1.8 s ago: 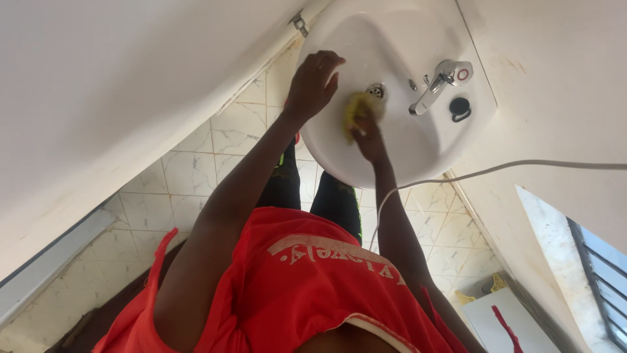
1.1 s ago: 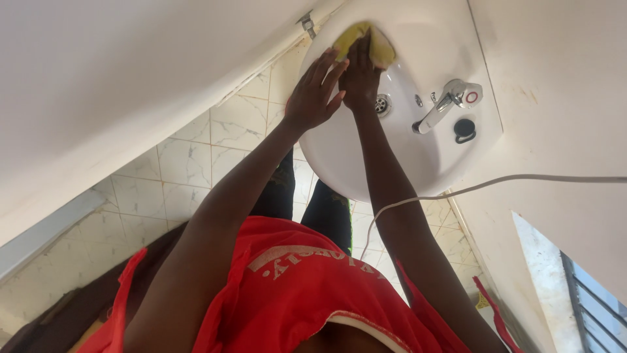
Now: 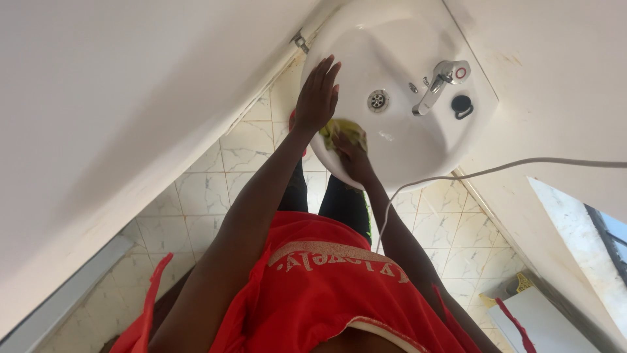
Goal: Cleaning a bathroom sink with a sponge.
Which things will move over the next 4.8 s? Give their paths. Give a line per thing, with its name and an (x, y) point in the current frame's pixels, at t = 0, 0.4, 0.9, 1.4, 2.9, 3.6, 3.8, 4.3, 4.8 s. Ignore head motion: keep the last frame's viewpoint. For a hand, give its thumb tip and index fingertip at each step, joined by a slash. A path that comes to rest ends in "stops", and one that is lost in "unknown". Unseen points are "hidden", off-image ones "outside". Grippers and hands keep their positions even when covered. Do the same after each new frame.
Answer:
yellow sponge cloth: (343, 134) (363, 84) (379, 132) (350, 148) (408, 172) (472, 189) (484, 187) (517, 151) (483, 108)
black drain plug with loop handle: (461, 106) (461, 106) (461, 106) (461, 106) (461, 106) (461, 106) (467, 111) (479, 123) (432, 146)
left hand: (336, 85)/(337, 62) (336, 88)/(337, 65) (339, 88)/(339, 64) (337, 89)/(338, 67) (331, 91)/(330, 72) (437, 134)/(459, 117) (451, 120)/(473, 100) (463, 132)/(474, 112) (428, 149)/(426, 131)
right hand: (340, 151)/(338, 136) (339, 107)/(349, 84) (364, 141)/(375, 130) (342, 156)/(350, 139) (391, 192)/(393, 171) (486, 195)/(482, 182) (503, 195)/(492, 179) (519, 158)/(515, 147) (459, 127)/(479, 99)

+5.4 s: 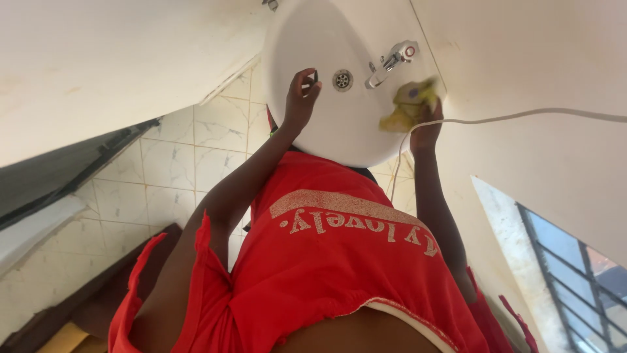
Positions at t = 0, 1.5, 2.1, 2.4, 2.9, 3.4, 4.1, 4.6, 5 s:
yellow sponge cloth: (409, 105) (366, 74) (362, 64) (366, 68) (416, 99) (424, 72) (439, 80) (425, 88) (417, 93)
black drain plug with loop handle: (313, 78) outside outside outside outside stops
left hand: (321, 85)/(316, 72) outside (351, 2)/outside (358, 5)/outside (369, 52)/(366, 44) (401, 61)/(413, 75) (403, 67)/(415, 82) (403, 70)/(414, 87) (398, 69)/(408, 82)
right hand: (421, 101)/(421, 88) (391, 61)/(377, 63) (370, 59)/(365, 64) (376, 56)/(360, 73) (406, 109)/(414, 99) (421, 83)/(440, 56) (449, 30)/(454, 34) (475, 38)/(466, 48) (442, 78)/(431, 79)

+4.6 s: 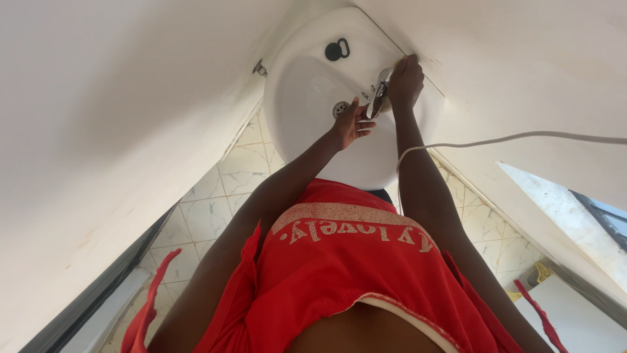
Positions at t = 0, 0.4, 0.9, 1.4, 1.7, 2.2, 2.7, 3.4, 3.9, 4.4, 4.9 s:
yellow sponge cloth: (382, 106) (379, 112) (395, 92) (380, 99) (374, 107) (389, 65) (388, 79) (393, 77) (382, 82) (359, 98) (352, 128)
left hand: (356, 97)/(374, 107) (354, 96)/(368, 104) (353, 96)/(366, 103) (348, 100)/(350, 98) (345, 100)/(341, 92) (390, 68)/(387, 47) (386, 68)/(386, 53) (387, 74)/(385, 57) (377, 75)/(373, 66) (334, 92)/(337, 99) (359, 107)/(360, 107)
right hand: (406, 55)/(403, 64) (397, 93)/(389, 96) (407, 92)/(408, 80) (363, 110)/(366, 91) (382, 104)/(384, 96) (392, 62)/(394, 54) (402, 63)/(394, 65) (392, 58)/(397, 61) (395, 75)/(390, 76) (389, 79)/(373, 75) (367, 110)/(358, 107)

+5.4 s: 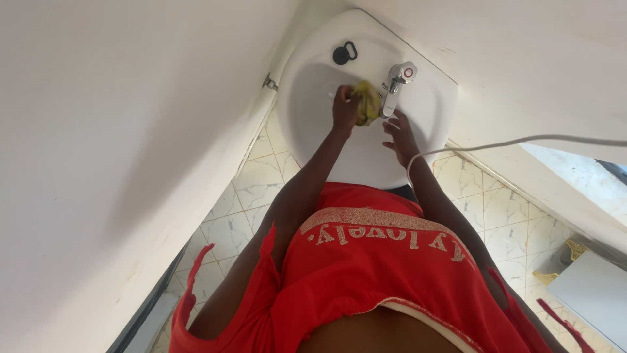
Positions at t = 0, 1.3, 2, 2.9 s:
yellow sponge cloth: (365, 102) (362, 59) (365, 52) (327, 70)
black drain plug with loop handle: (344, 54) (344, 54) (344, 54) (324, 44)
left hand: (360, 95)/(356, 90) (358, 53)/(353, 38) (366, 77)/(378, 53) (356, 82)/(355, 64)
right hand: (383, 124)/(390, 110) (387, 140)/(389, 127) (403, 103)/(401, 101) (328, 51)/(327, 40)

